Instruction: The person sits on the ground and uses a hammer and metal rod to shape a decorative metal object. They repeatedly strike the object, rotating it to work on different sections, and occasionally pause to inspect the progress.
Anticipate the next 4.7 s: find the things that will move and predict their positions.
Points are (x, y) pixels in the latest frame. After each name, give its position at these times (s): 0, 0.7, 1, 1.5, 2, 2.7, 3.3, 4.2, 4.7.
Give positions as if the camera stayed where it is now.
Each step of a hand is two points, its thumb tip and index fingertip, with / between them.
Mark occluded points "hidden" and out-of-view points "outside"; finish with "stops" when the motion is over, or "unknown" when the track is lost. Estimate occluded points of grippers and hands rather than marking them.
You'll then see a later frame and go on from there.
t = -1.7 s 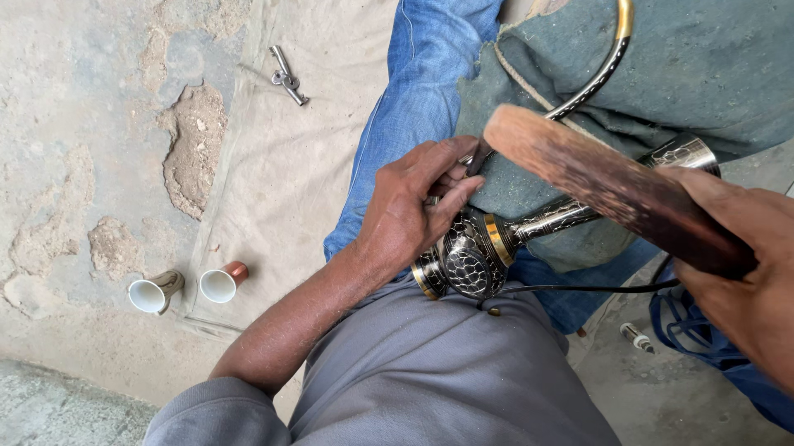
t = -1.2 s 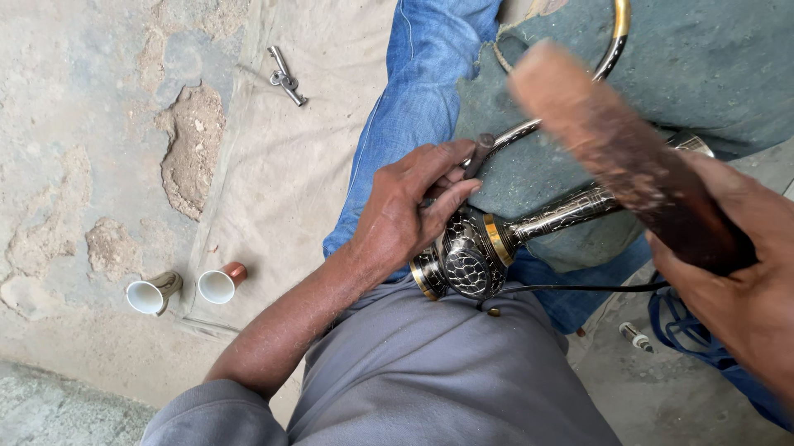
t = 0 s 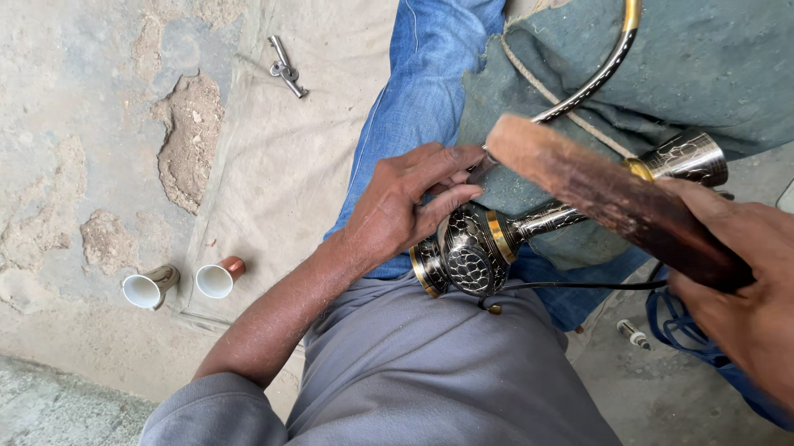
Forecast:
wooden mallet stick: (618, 201) (612, 193) (651, 163) (604, 161) (726, 87) (755, 271) (744, 317) (715, 345) outside
small metal chisel rod: (480, 167) (482, 164) (471, 167) (454, 152) (450, 151) (421, 148) (516, 222) (634, 183) (637, 142)
engraved black and gold metal ewer: (504, 237) (504, 237) (504, 237) (504, 237) (504, 237) (483, 223) (565, 285) (575, 290) (575, 290)
left hand: (476, 196)/(484, 150) (474, 196)/(483, 152) (462, 200)/(471, 156) (450, 186)/(453, 143) (448, 188)/(451, 143) (426, 180)/(428, 139) (511, 250)/(531, 209) (595, 194)/(657, 168) (609, 179)/(636, 143)
right hand: (662, 247)/(661, 188) (644, 260)/(663, 179) (647, 262)/(663, 181) (620, 228)/(636, 153) (625, 224)/(644, 140) (654, 290)/(695, 276) (661, 320)/(700, 309) (647, 361)/(682, 354) (708, 344)/(753, 337)

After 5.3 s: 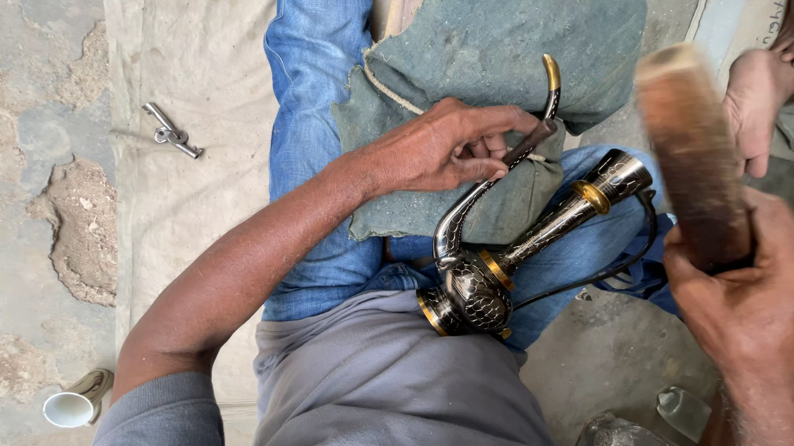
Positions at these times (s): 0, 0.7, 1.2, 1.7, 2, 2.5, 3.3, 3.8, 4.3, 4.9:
wooden mallet stick: (695, 161) (709, 174) (633, 191) (710, 179) (634, 193) (712, 173) (715, 180) (614, 202) (711, 183) (734, 239)
small metal chisel rod: (527, 146) (528, 156) (524, 165) (523, 171) (520, 169) (518, 174) (510, 179) (510, 181) (509, 175) (504, 177)
left hand: (510, 179)/(545, 129) (501, 183)/(541, 146) (496, 190)/(537, 154) (500, 193)/(536, 162) (494, 194)/(532, 161) (494, 200)/(531, 166) (489, 200)/(524, 167) (485, 204)/(524, 164) (487, 205)/(522, 164) (482, 203)/(513, 158)
right hand: (668, 229)/(686, 225) (664, 251)/(693, 210) (646, 249)/(672, 210) (658, 258)/(679, 213) (660, 241)/(683, 210) (661, 249)/(683, 222) (656, 252)/(679, 235) (655, 258)/(676, 225) (657, 252)/(685, 231) (658, 254)/(699, 219)

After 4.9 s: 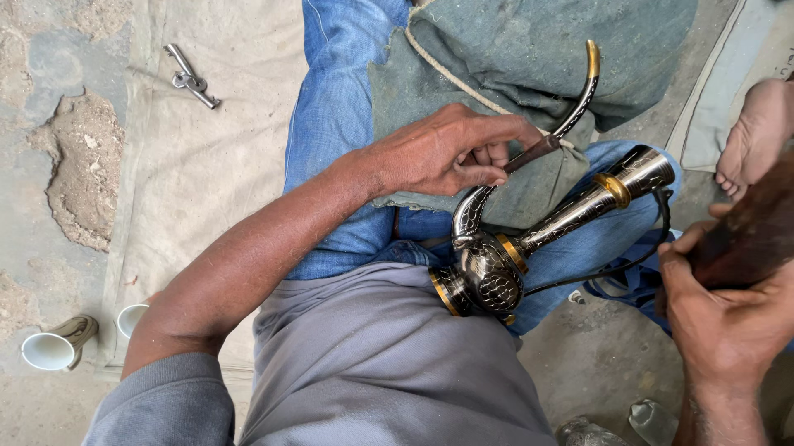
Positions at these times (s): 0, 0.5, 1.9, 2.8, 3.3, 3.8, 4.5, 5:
wooden mallet stick: (751, 235) (722, 180) (656, 186) (725, 185) (611, 204) (708, 187) (608, 217) (619, 201)
small metal chisel rod: (531, 155) (531, 170) (523, 165) (516, 172) (507, 183) (502, 186) (497, 187) (489, 195)
left hand: (505, 180)/(543, 136) (505, 190)/(546, 156) (496, 191)/(534, 153) (492, 197)/(529, 160) (490, 204)/(519, 169) (484, 208)/(509, 172) (477, 212)/(501, 172) (477, 216)/(497, 174)
right hand: (672, 245)/(719, 214) (670, 257)/(693, 226) (666, 242)/(685, 235) (667, 247)/(683, 233) (658, 251)/(677, 233) (652, 243)/(674, 231) (654, 264)/(674, 236) (642, 256)/(660, 221)

